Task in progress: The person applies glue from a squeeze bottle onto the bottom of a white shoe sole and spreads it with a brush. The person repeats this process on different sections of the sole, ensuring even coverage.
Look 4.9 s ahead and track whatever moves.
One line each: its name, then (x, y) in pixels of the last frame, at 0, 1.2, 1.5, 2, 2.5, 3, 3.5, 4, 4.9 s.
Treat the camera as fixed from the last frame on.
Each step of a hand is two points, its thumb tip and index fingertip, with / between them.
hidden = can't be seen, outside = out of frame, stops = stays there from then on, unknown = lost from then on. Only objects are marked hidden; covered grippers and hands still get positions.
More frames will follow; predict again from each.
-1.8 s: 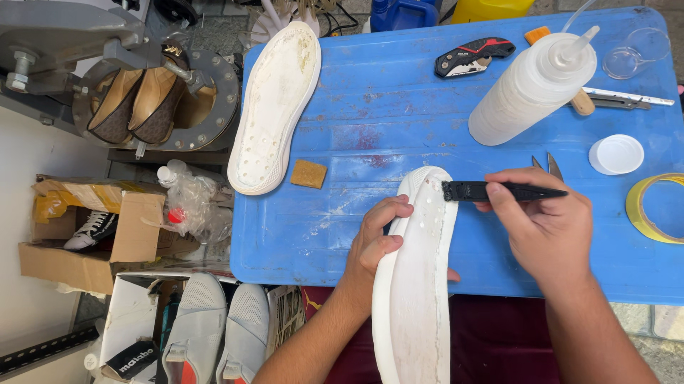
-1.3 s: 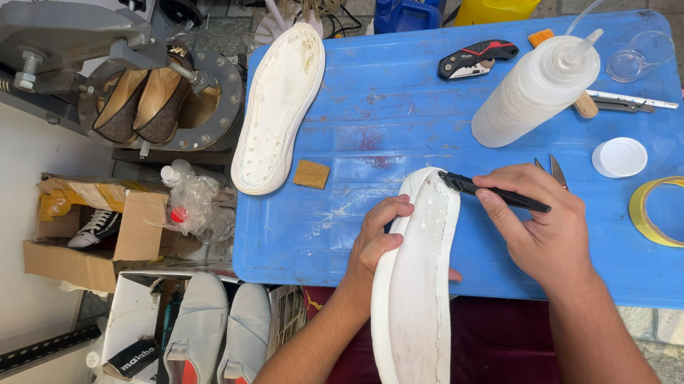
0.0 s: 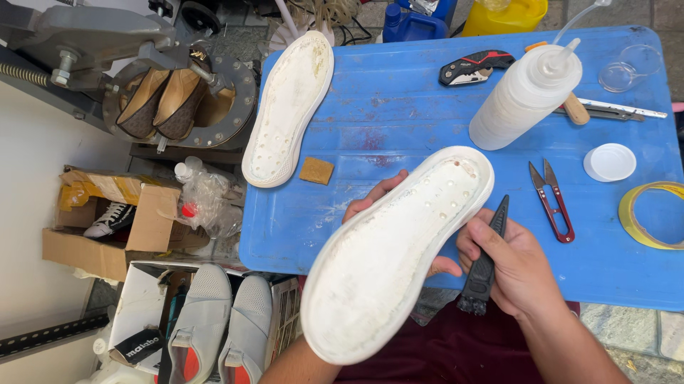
white shoe sole: (393, 254) (425, 258) (430, 258) (428, 260) (429, 259) (429, 256) (431, 256) (424, 241) (433, 251)
black glue brush: (485, 257) (511, 203) (491, 223) (489, 234) (500, 232) (454, 219) (551, 207) (505, 162) (565, 170)
white plastic squeeze bottle: (524, 98) (524, 98) (524, 98) (524, 98) (524, 98) (524, 98) (524, 98) (537, 88) (553, 122)
left hand: (466, 290)/(444, 203) (391, 149)/(445, 143) (387, 153)/(437, 146) (389, 157)/(435, 150) (389, 154)/(439, 152) (392, 155)/(433, 149) (399, 153)/(425, 144) (407, 136)/(435, 136) (405, 146)/(431, 147)
right hand: (478, 219)/(467, 230) (472, 187)/(478, 178) (451, 208)/(471, 225) (452, 221)/(468, 238) (467, 223)/(455, 197) (445, 235)/(427, 182) (553, 175)/(531, 177) (576, 103)/(470, 112) (536, 137)/(553, 118)

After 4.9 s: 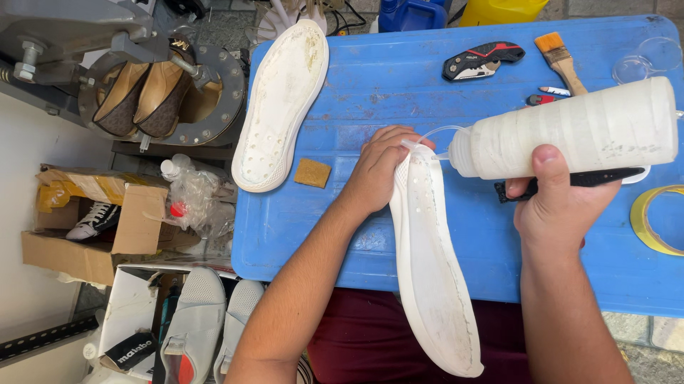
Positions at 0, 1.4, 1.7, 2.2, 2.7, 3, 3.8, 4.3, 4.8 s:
black glue brush: (572, 180) (567, 210) (575, 229) (583, 260) (597, 295) (608, 308) (511, 252) (506, 168) (551, 215)
white plastic squeeze bottle: (564, 133) (549, 167) (552, 185) (559, 217) (572, 257) (577, 273) (514, 196) (540, 92) (536, 96)
right hand: (543, 146)/(559, 123) (525, 173)/(551, 148) (531, 194)/(558, 160) (536, 225)/(567, 190) (551, 264)/(570, 232) (564, 276)/(575, 244) (578, 170)/(526, 167) (565, 104)/(468, 115) (536, 190)/(524, 147)

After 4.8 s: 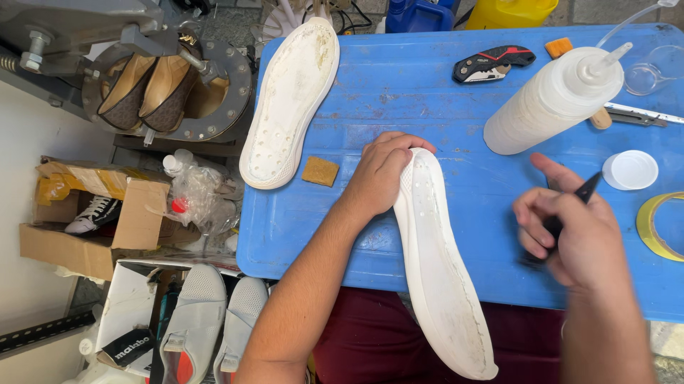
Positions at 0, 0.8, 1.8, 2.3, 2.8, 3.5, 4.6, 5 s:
black glue brush: (559, 220) (581, 196) (496, 169) (499, 180) (504, 186) (493, 211) (504, 191) (499, 220)
left hand: (403, 152)/(429, 153) (402, 152)/(429, 152) (404, 151)/(427, 153) (404, 151)/(425, 150) (405, 151)/(420, 146) (400, 150)/(416, 147) stops
right hand: (545, 195)/(533, 152) (574, 179)/(551, 180) (472, 163)/(479, 162) (476, 174)/(482, 173) (482, 177)/(487, 175) (470, 205)/(476, 201) (477, 182)/(485, 182) (476, 214)/(480, 212)

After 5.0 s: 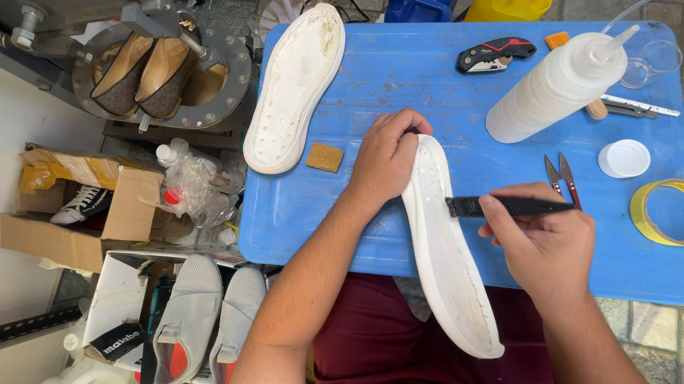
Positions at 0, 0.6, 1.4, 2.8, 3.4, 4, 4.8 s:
black glue brush: (510, 206) (515, 225) (536, 247) (515, 235) (527, 277) (550, 288) (631, 275)
left hand: (409, 134)/(424, 135) (410, 136)/(426, 135) (408, 134)/(424, 133) (409, 135)/(424, 132) (410, 136)/(425, 135) (410, 136)/(432, 133) (428, 132)/(441, 126)
right hand: (488, 199)/(491, 198) (495, 223)/(498, 219) (514, 240)/(516, 232) (495, 236)/(496, 229) (506, 277)/(507, 265) (529, 285)/(532, 279) (665, 273)/(630, 275)

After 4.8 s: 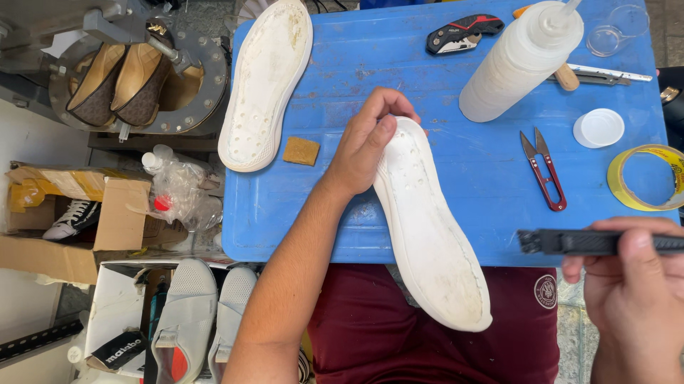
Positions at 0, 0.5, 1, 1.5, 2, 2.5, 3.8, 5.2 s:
white shoe sole: (425, 224) (428, 190) (429, 183) (407, 191) (407, 178) (360, 120) (364, 127) (367, 126)
black glue brush: (604, 242) (529, 223) (529, 212) (607, 215) (535, 232) (525, 183) (558, 143) (573, 162)
white plastic squeeze bottle: (520, 62) (520, 62) (520, 62) (520, 62) (520, 62) (520, 62) (531, 105) (547, 121)
left hand: (392, 118)/(408, 112) (358, 128)/(388, 88) (370, 115)/(376, 86) (300, 133)/(324, 101) (319, 149)/(325, 104) (375, 177)/(356, 82) (363, 167)/(366, 90) (365, 173)/(370, 86)
right hand: (635, 237)/(604, 242) (520, 226)/(517, 215) (508, 208)/(515, 192) (593, 183)/(571, 193) (512, 212)/(496, 195) (515, 161)/(502, 159) (522, 118)/(540, 104) (534, 134)/(551, 123)

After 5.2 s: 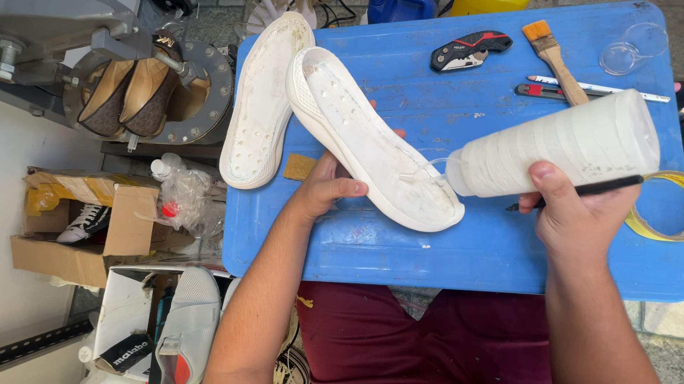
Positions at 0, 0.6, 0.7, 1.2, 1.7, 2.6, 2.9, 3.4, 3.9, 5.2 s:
white shoe sole: (368, 145) (370, 145) (370, 145) (367, 147) (367, 150) (399, 170) (401, 173) (403, 172) (403, 173) (406, 168)
black glue brush: (579, 191) (601, 224) (604, 228) (580, 222) (530, 213) (584, 194) (536, 187) (517, 176) (498, 178) (553, 194)
white plastic squeeze bottle: (553, 148) (575, 182) (577, 187) (561, 183) (512, 171) (527, 105) stops
left hand: (363, 194)/(372, 103) (364, 198)/(373, 99) (365, 200)/(374, 99) (362, 206)/(376, 99) (360, 201)/(375, 104) (381, 198)/(383, 141) (384, 195)/(383, 142) (384, 197)/(384, 144) (385, 195)/(384, 147) (398, 201)/(393, 145)
right hand: (539, 160)/(557, 148) (562, 192)/(585, 171) (564, 196)/(587, 176) (575, 183)/(567, 178) (579, 153)/(526, 158) (637, 172)/(583, 182) (517, 191)/(524, 172) (498, 176)/(507, 165) (484, 182)/(497, 169) (526, 189)/(539, 181)

